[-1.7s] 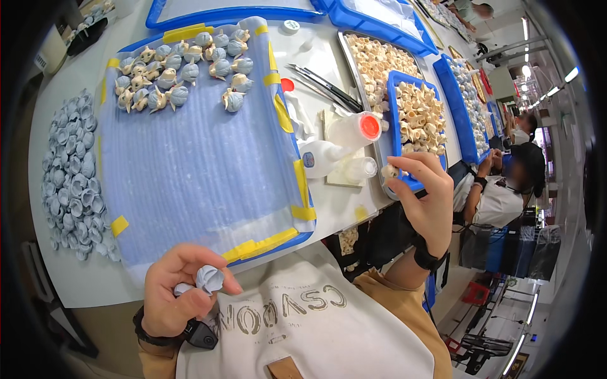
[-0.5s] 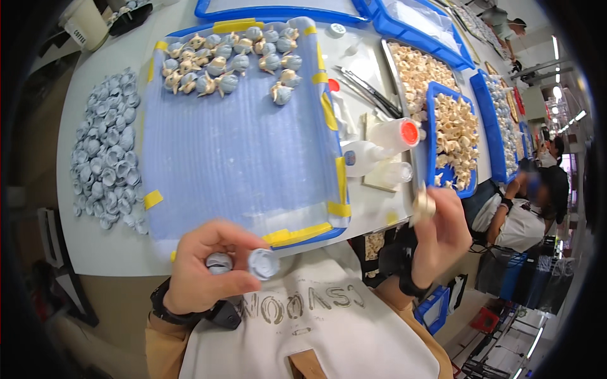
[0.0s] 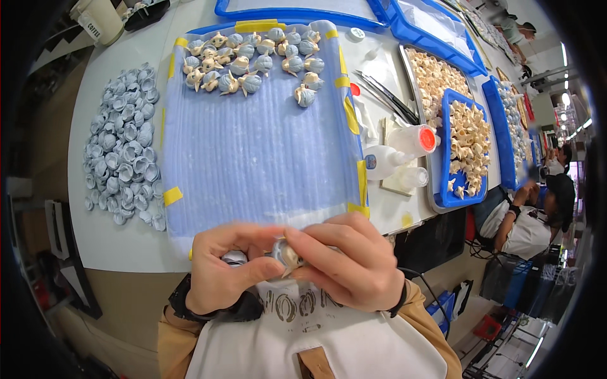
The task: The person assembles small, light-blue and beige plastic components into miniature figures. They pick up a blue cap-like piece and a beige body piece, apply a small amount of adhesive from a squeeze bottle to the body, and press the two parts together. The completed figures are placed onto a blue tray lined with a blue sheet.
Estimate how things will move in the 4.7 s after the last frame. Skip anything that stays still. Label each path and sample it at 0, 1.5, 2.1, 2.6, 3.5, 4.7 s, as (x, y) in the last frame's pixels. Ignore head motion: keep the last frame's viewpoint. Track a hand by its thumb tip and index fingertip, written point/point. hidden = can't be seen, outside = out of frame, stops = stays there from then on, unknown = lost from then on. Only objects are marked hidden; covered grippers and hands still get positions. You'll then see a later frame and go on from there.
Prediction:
beige figure head: (292, 258) (296, 193) stops
light-blue cap piece: (280, 252) (304, 187) stops
beige figure head: hidden (283, 242) (443, 182) (425, 180) (367, 248) (314, 261)
light-blue cap piece: (234, 258) hidden (228, 241) (253, 248) (283, 250) (290, 265)
light-blue cap piece: hidden hidden (211, 239) (232, 244) (246, 256) (248, 262)
left hand: (282, 269)/(273, 213) (275, 275)/(275, 273) (217, 247)/(235, 217) (248, 258)/(250, 220) (272, 266)/(285, 227) (286, 286)/(286, 248)
right hand: (299, 272)/(298, 237) (290, 272)/(291, 255) (445, 192)/(451, 176) (428, 188)/(434, 172) (377, 261)/(370, 224) (312, 277)/(314, 247)

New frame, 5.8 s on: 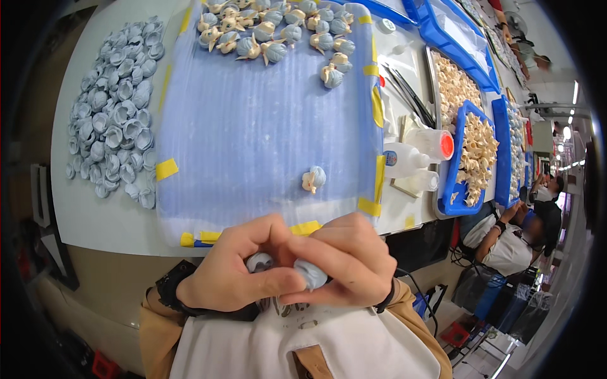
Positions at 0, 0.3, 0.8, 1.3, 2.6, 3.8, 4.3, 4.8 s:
beige figure head: (304, 259) (296, 259) (297, 222) (298, 193) stops
light-blue cap piece: (309, 274) (305, 272) (295, 228) (288, 194) stops
light-blue cap piece: (260, 263) (244, 263) (231, 261) (227, 246) (248, 250) stops
white glue squeeze bottle: (402, 159) (402, 159) (402, 159) (402, 159) (441, 225) (452, 219) stops
left hand: (298, 274)/(288, 254) (278, 279)/(259, 262) (199, 246)/(222, 239) (204, 236)/(226, 235) (236, 241)/(249, 239) (239, 238)/(252, 237) stops
right hand: (285, 285)/(297, 237) (296, 275)/(295, 225) (290, 222)/(284, 170) (391, 184)/(427, 172) (435, 230)/(442, 214) (450, 221)/(457, 202) stops

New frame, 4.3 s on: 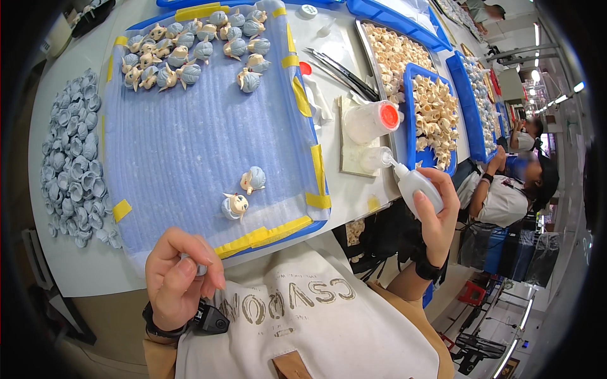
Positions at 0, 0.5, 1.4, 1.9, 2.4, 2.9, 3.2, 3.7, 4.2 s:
light-blue cap piece: (199, 268) (199, 268) (196, 267) (195, 266) (188, 269) (185, 260) (205, 264) hidden hidden
beige figure head: hidden hidden hidden hidden hidden hidden hidden (429, 173) (269, 282)
white glue squeeze bottle: (418, 192) (419, 193) (418, 194) (414, 184) (348, 166) (331, 118) stops
right hand: (418, 193)/(422, 172) (418, 194)/(422, 172) (417, 197)/(422, 174) (418, 189)/(425, 161) (342, 174)/(380, 134) (331, 187)/(346, 180) (429, 173)/(431, 165) (432, 173)/(434, 165) (282, 286)/(275, 273)

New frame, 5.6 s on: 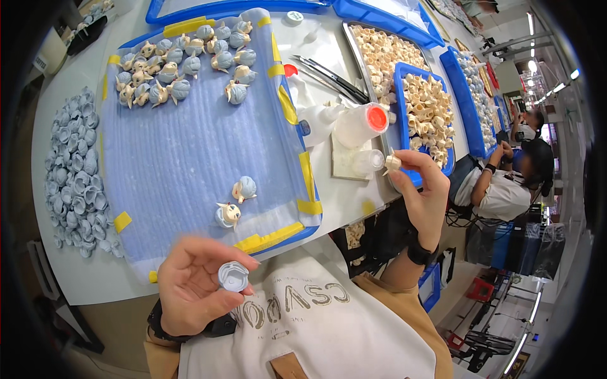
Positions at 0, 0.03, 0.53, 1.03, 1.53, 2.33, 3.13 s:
light-blue cap piece: (233, 276) (235, 277) (236, 279) (241, 273) (249, 263) (231, 266) (259, 185)
beige figure head: (392, 164) (392, 164) (382, 161) (383, 163) (309, 281) (243, 269) (259, 195)
left hand: (237, 297)/(230, 253) (239, 298)/(233, 255) (242, 303)/(243, 262) (240, 295)/(240, 251) (242, 284)/(237, 248) (226, 274)/(223, 241) (99, 285)/(66, 258)
right hand: (393, 172)/(400, 156) (393, 172)/(399, 156) (388, 169)/(389, 151) (389, 172)/(394, 155) (307, 294)/(315, 255) (247, 286)/(243, 246) (325, 254)/(328, 192)

